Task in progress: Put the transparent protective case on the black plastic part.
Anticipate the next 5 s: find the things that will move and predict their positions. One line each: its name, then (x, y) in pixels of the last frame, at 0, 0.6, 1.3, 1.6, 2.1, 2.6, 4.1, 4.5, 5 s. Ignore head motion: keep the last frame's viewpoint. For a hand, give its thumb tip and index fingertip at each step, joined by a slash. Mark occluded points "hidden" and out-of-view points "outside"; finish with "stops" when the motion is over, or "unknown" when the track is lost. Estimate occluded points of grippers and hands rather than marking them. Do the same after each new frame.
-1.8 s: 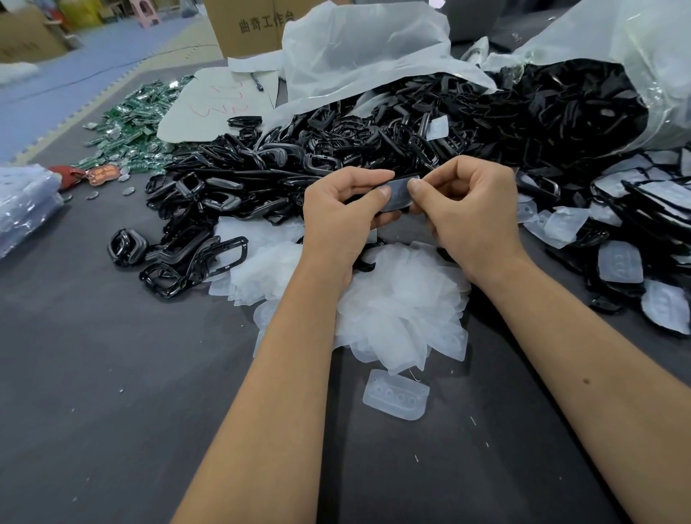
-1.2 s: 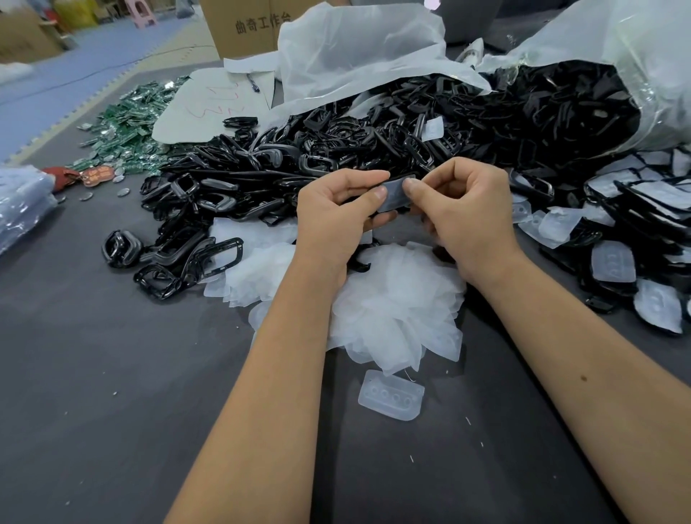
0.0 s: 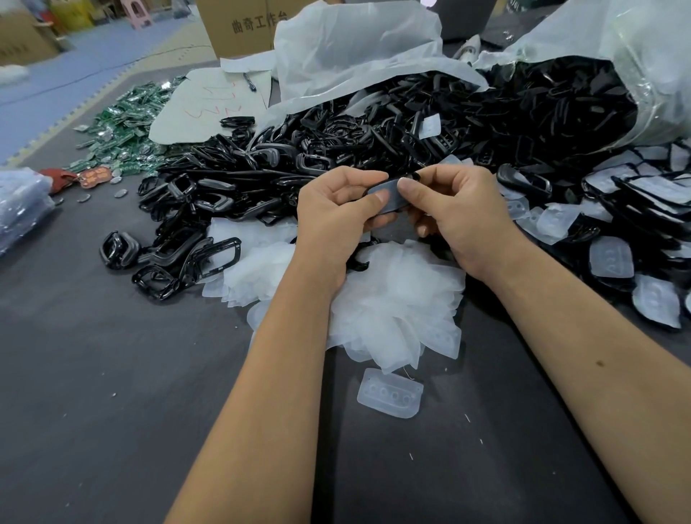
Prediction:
black plastic key fob shell: (388, 196) (389, 194) (385, 198) (390, 198) (391, 196) (393, 195) (382, 196) (375, 175) (382, 172)
left hand: (382, 200)/(384, 187) (384, 202)/(383, 188) (390, 201)/(385, 189) (384, 200)/(386, 188) (381, 201)/(382, 191) (380, 204)/(389, 186) (371, 208)/(373, 187) (351, 161)/(362, 173) (368, 172)/(370, 169)
right hand: (401, 183)/(402, 196) (405, 183)/(412, 181) (397, 184)/(402, 184) (399, 178)/(404, 182) (409, 182)/(412, 182) (404, 181)/(407, 181) (402, 189)/(389, 181) (394, 187)/(391, 186) (401, 186)/(393, 168)

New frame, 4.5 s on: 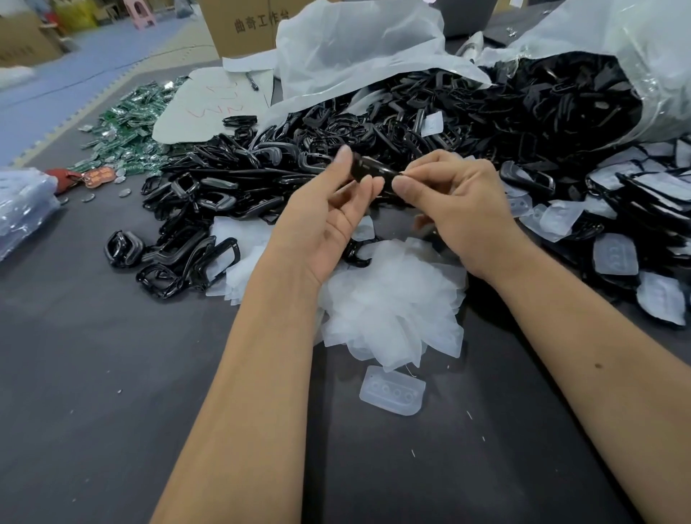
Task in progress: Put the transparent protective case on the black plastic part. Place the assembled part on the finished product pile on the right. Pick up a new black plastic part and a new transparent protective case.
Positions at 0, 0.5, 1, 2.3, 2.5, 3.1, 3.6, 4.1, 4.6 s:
black plastic key fob shell: (377, 173) (383, 170) (381, 176) outside hidden hidden hidden hidden hidden
glossy black plastic frame: hidden hidden hidden hidden hidden hidden hidden (310, 191) (326, 180)
left hand: (353, 160)/(364, 171) (370, 170)/(371, 167) (365, 176)/(364, 160) (656, 178)/(657, 188) (593, 169)/(594, 175) (329, 219)/(330, 188) (349, 189)/(325, 190) (322, 181)/(311, 180) (336, 151)/(321, 205)
right hand: (396, 184)/(393, 184) (403, 183)/(395, 166) (404, 192)/(396, 161) outside/(682, 183) (684, 120)/(615, 127) (351, 241)/(366, 215) (370, 224)/(382, 209) (445, 183)/(431, 172) (409, 199)/(419, 180)

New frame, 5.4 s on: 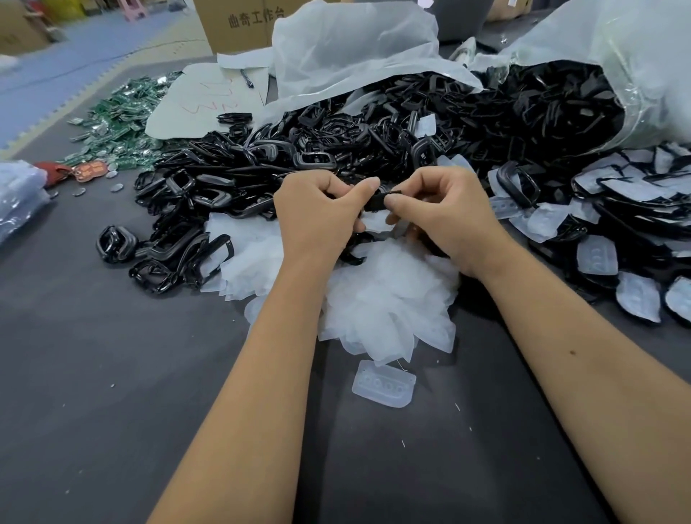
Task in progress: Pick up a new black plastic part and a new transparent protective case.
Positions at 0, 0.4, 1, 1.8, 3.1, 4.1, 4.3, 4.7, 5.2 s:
glossy black plastic frame: (364, 199) (350, 201) (346, 186) (367, 201) (370, 194) (370, 193) (371, 190) (374, 193) (338, 175)
black plastic button insert: (383, 200) (393, 180) (397, 180) (399, 168) (373, 194) (371, 193) (372, 190) (374, 193) (339, 175)
left hand: (376, 179)/(359, 211) (332, 160)/(336, 206) (353, 180)/(352, 160) (358, 216)/(382, 181) (344, 198)/(364, 190) (366, 205)/(355, 193) (365, 202)/(355, 192) (369, 200)/(361, 177) (337, 184)/(331, 170)
right hand: (387, 200)/(397, 209) (399, 183)/(423, 185) (403, 182)/(427, 181) (405, 173)/(414, 176) (389, 187)/(393, 193) (378, 187)/(406, 192) (383, 192)/(389, 197) (388, 199)/(404, 185) (371, 224)/(390, 211)

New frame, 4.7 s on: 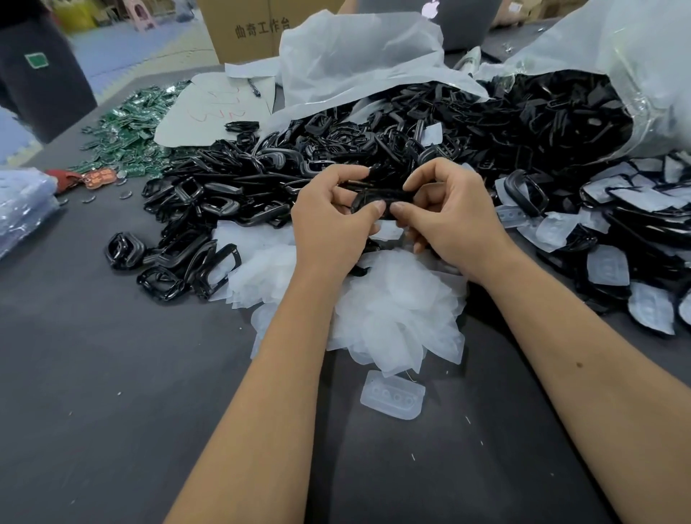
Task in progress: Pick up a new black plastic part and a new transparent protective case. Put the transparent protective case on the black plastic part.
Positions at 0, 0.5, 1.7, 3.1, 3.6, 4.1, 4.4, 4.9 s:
glossy black plastic frame: (381, 202) (345, 184) (344, 182) (372, 189) (386, 191) stops
black plastic button insert: (381, 202) (346, 184) (345, 181) hidden hidden hidden hidden hidden
translucent protective case: (388, 230) (381, 228) (402, 171) (387, 190) stops
left hand: (375, 208)/(368, 186) (344, 193)/(338, 179) (341, 194)/(340, 173) (371, 197)/(373, 176) (363, 203)/(386, 177) (384, 200)/(385, 179) stops
right hand: (395, 208)/(410, 194) (377, 232)/(397, 220) (421, 162)/(424, 182) (400, 181)/(404, 181) (401, 180)/(414, 188) (399, 179)/(414, 189) (398, 180)/(413, 193) (395, 183)/(418, 192)

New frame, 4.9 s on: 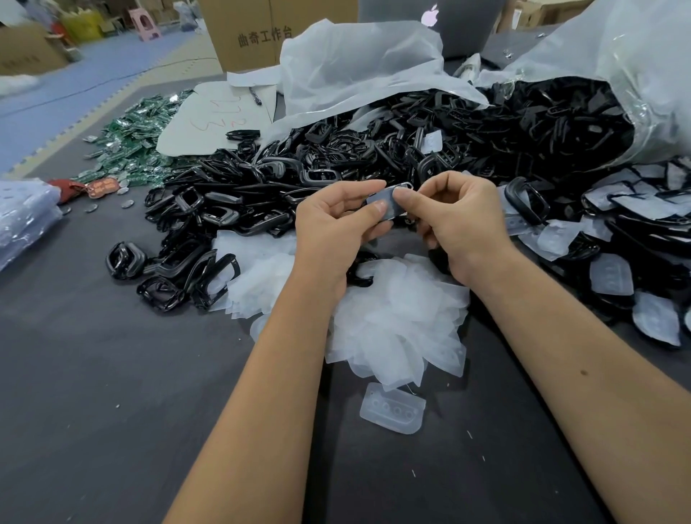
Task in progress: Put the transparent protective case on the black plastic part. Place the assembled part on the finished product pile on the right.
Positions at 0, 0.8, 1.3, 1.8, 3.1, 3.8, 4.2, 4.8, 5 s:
glossy black plastic frame: (388, 203) (386, 203) (385, 206) (383, 207) (382, 208) (376, 216) (381, 191) (381, 198) (379, 198)
left hand: (382, 210)/(383, 190) (381, 211)/(383, 190) (383, 210)/(381, 195) (380, 209)/(376, 197) (378, 210)/(375, 197) (359, 209)/(361, 208) (358, 188)/(367, 187) stops
right hand: (394, 191)/(418, 201) (397, 189)/(401, 191) (398, 195)/(399, 196) (401, 191)/(404, 203) (399, 197)/(395, 201) (382, 224)/(378, 205) (396, 193)/(389, 198) (403, 199)/(393, 178) (402, 200)/(391, 178)

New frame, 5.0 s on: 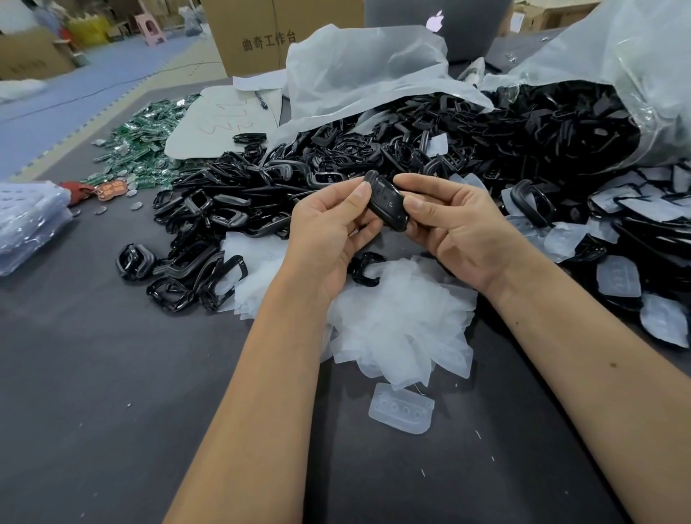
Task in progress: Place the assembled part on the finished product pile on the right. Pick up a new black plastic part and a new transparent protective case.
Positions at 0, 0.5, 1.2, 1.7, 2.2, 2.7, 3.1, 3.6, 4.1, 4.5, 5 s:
glossy black plastic frame: (387, 201) (384, 198) (650, 177) hidden hidden hidden hidden hidden hidden hidden hidden
glossy black plastic frame: hidden hidden hidden hidden hidden (386, 211) (367, 211) (396, 211) (401, 213) (387, 210) (390, 212)
black plastic button insert: hidden hidden hidden hidden hidden hidden hidden hidden (480, 205) (458, 176) (405, 198)
left hand: (366, 191)/(376, 185) (364, 189)/(374, 185) (621, 186)/(640, 185) (562, 197)/(564, 201) (398, 218)/(408, 205) (381, 187)/(391, 194) (362, 192)/(363, 191) (375, 196)/(380, 199) (377, 207)/(386, 206) (366, 207)/(375, 202) (386, 210)/(387, 209)
right hand: (409, 202)/(398, 181) (406, 205)/(395, 196) outside/(637, 171) (651, 155)/(588, 159) (445, 224)/(421, 207) (438, 204)/(424, 195) (399, 227)/(400, 222) (468, 195)/(458, 189) (475, 205)/(484, 198) (455, 181)/(457, 169) (415, 205)/(413, 186)

